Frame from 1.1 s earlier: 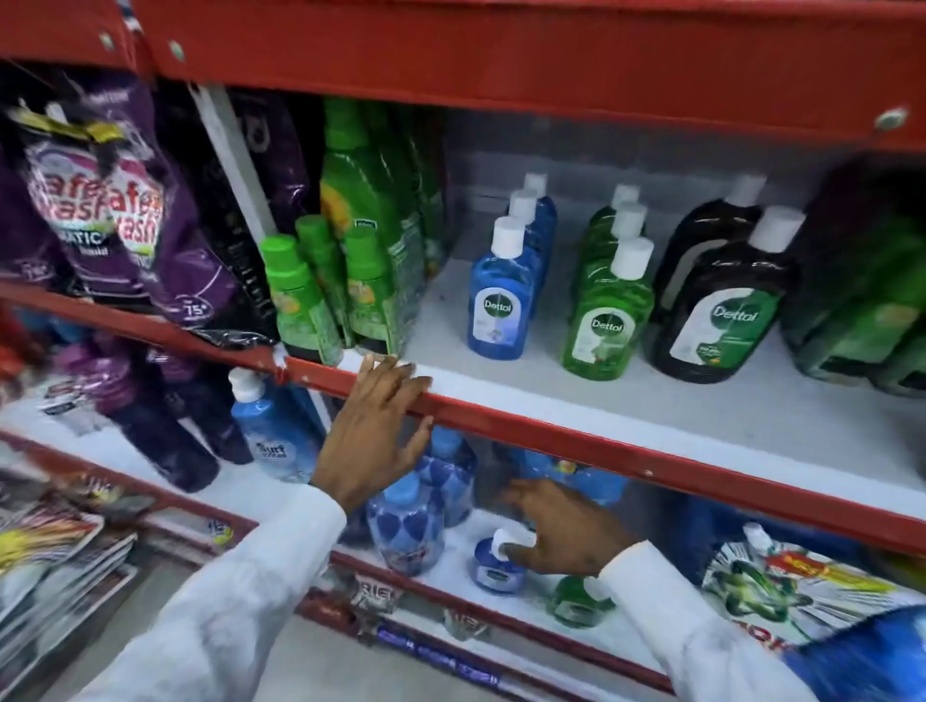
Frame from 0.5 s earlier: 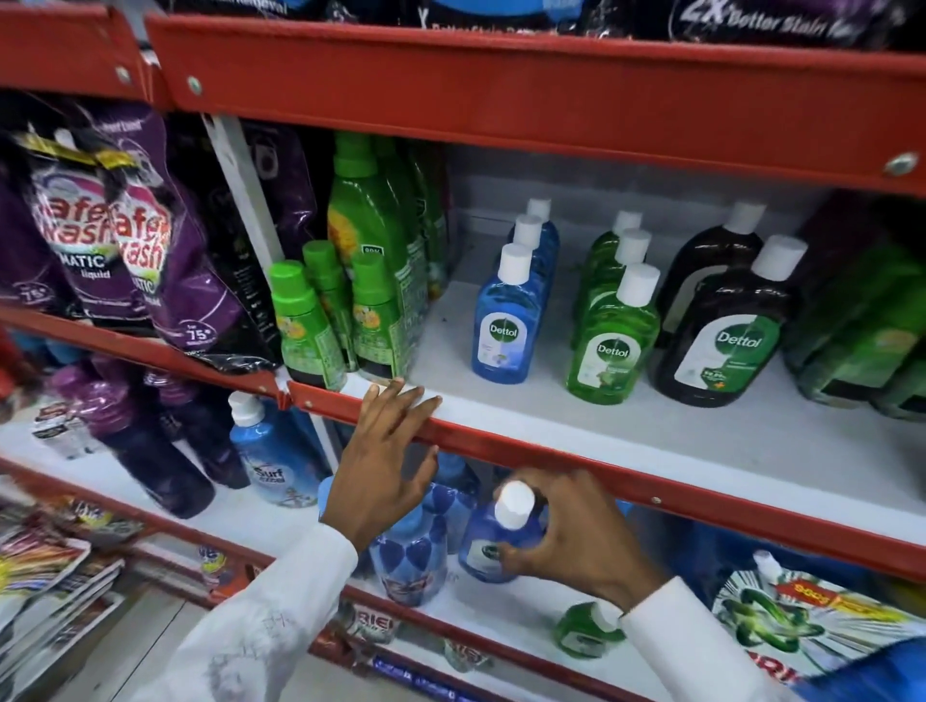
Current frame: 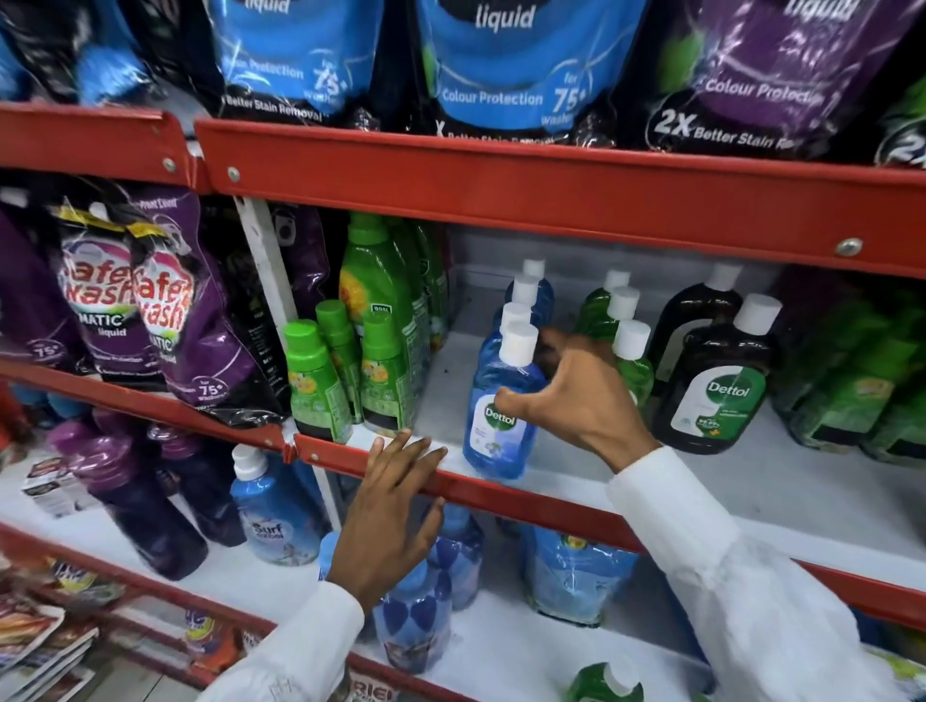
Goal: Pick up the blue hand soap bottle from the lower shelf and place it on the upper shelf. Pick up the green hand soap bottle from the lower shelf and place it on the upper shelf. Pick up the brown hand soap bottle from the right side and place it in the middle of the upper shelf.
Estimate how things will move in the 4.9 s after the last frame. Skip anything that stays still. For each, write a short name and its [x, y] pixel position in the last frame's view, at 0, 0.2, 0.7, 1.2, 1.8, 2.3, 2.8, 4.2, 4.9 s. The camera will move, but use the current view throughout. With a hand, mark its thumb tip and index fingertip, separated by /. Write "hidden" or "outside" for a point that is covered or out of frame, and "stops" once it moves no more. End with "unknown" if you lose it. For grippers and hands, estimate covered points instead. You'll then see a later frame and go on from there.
green Dettol bottle with white cap: [603, 688] [603, 688] [603, 688] [606, 690] [681, 519] [611, 438] stops
brown Dettol bottle with white cap: hidden hidden outside outside outside outside outside [800, 457] [751, 452]
left hand: [441, 499]/[443, 448] [440, 499]/[442, 447] [513, 535]/[521, 484] [535, 543]/[552, 487] [532, 551]/[551, 491] [535, 564]/[553, 496] [638, 582]/[658, 516] [637, 584]/[650, 518] [693, 506]/[684, 467]
right hand: [497, 397]/[511, 363] [485, 402]/[499, 359] [583, 473]/[594, 423] outside/[594, 653] [687, 533]/[693, 461] [602, 429]/[619, 361] [739, 481]/[789, 437] [679, 471]/[812, 459] [751, 516]/[763, 480]

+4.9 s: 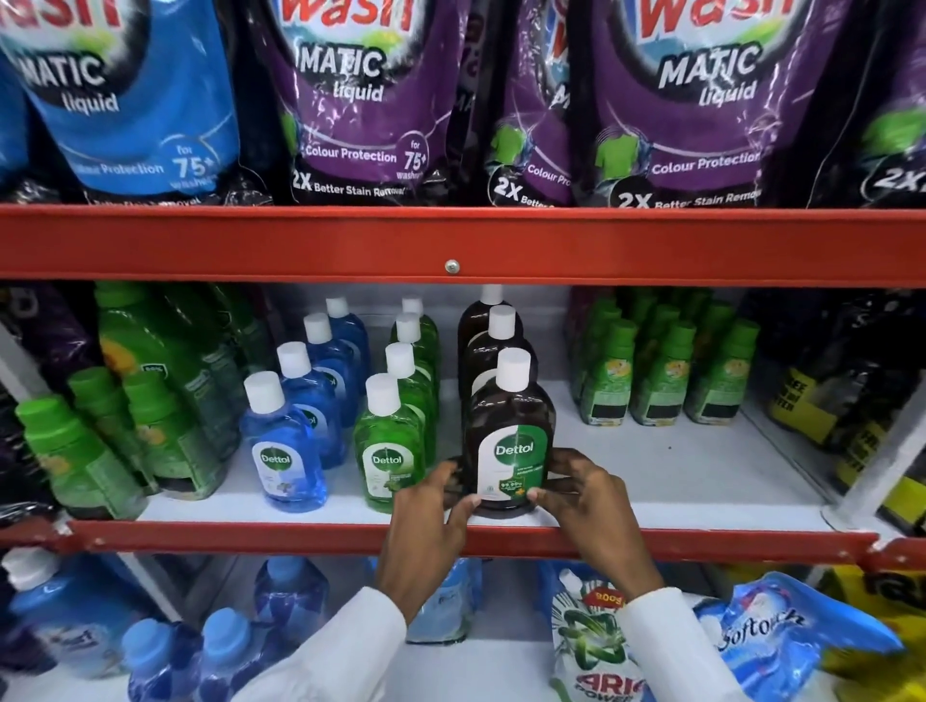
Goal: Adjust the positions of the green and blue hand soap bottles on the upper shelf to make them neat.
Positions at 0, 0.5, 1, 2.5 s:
left hand: [477, 500]/[467, 467] [468, 494]/[462, 464] [372, 490]/[359, 453] [274, 485]/[261, 455]
right hand: [531, 497]/[538, 463] [533, 483]/[561, 442] [412, 491]/[417, 458] [315, 474]/[317, 457]

